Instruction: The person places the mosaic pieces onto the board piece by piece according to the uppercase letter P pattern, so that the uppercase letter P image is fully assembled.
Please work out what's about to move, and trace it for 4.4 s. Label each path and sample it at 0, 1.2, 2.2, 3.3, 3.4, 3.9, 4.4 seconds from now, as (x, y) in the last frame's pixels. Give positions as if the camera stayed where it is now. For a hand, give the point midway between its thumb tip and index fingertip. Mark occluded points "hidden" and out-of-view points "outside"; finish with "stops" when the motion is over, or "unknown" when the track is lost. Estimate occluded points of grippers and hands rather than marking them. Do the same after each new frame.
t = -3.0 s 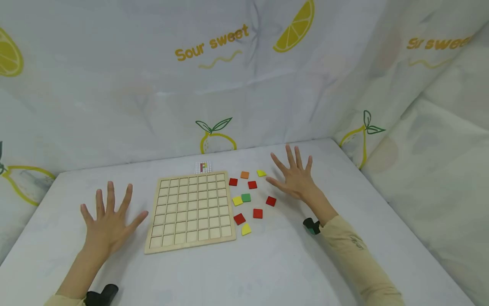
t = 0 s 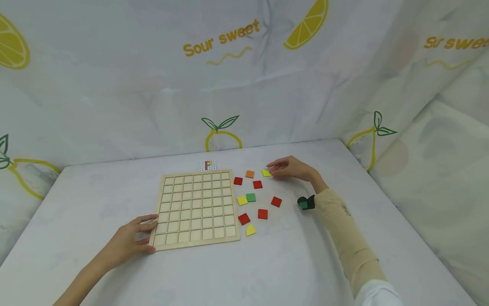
yellow mosaic tile: (267, 173) (265, 174) (268, 172) (275, 171) (274, 171) (260, 172) (245, 172)
right hand: (276, 171) (270, 175) (274, 173) (281, 171) (280, 172) (266, 172) (251, 173)

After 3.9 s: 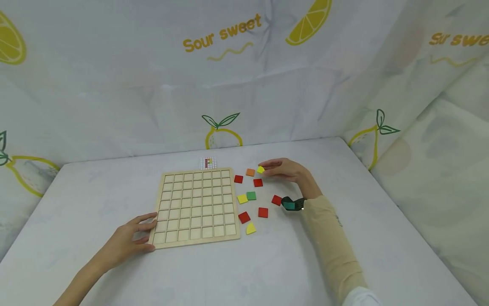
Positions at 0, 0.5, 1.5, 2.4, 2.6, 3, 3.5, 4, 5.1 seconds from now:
yellow mosaic tile: (261, 170) (245, 170) (215, 178) (207, 182) stops
right hand: (267, 170) (252, 171) (221, 178) (213, 182) (213, 183) (212, 182) (212, 182) (228, 172) (256, 162)

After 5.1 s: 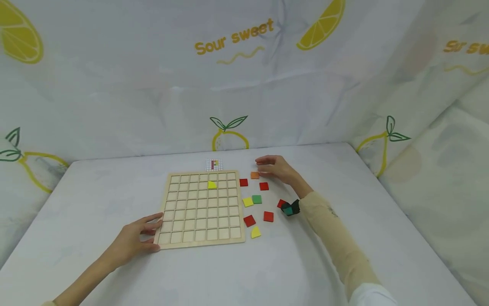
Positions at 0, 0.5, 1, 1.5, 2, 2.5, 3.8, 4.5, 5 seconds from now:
orange square tile: (255, 175) (253, 175) (252, 174) (254, 170) (256, 171) (258, 171) (245, 176) (227, 180) (216, 181)
right hand: (263, 165) (262, 171) (261, 174) (261, 171) (264, 172) (267, 171) (254, 176) (236, 178) (223, 180)

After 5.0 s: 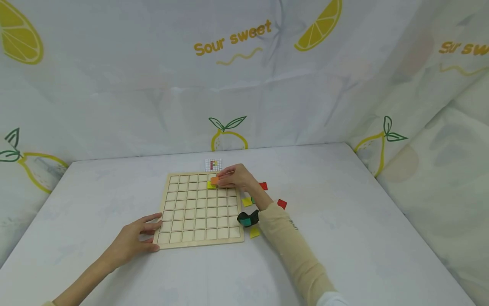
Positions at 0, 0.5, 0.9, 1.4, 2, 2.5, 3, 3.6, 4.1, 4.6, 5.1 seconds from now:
orange square tile: (215, 181) (208, 182) (205, 184) stops
red square tile: (264, 185) (264, 185) (264, 185) (264, 185) (264, 185) (264, 185) (264, 185) (263, 186) (266, 178) (269, 176) (260, 175)
right hand: (222, 180) (214, 182) (212, 184) (211, 184) (216, 179) (238, 174) (264, 171) (270, 185) (273, 180) (277, 175) (269, 175)

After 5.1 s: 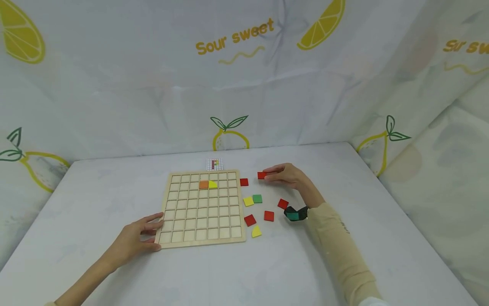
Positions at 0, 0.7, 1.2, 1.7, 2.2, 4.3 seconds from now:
red square tile: (262, 175) (242, 176) (227, 177) (216, 178) (207, 179) (193, 185)
right hand: (270, 175) (250, 176) (235, 176) (225, 177) (215, 178) (202, 183)

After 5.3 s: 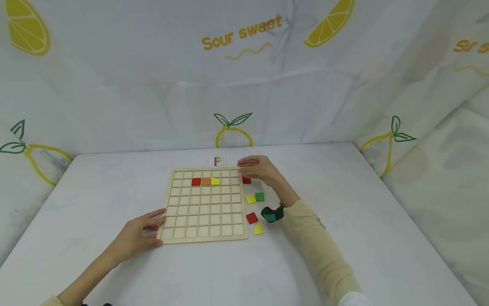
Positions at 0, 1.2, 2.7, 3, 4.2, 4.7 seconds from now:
red square tile: (247, 180) (246, 180) (255, 170) (250, 175) (221, 182) (211, 185)
right hand: (244, 166) (253, 180) (262, 170) (257, 174) (228, 180) (219, 183)

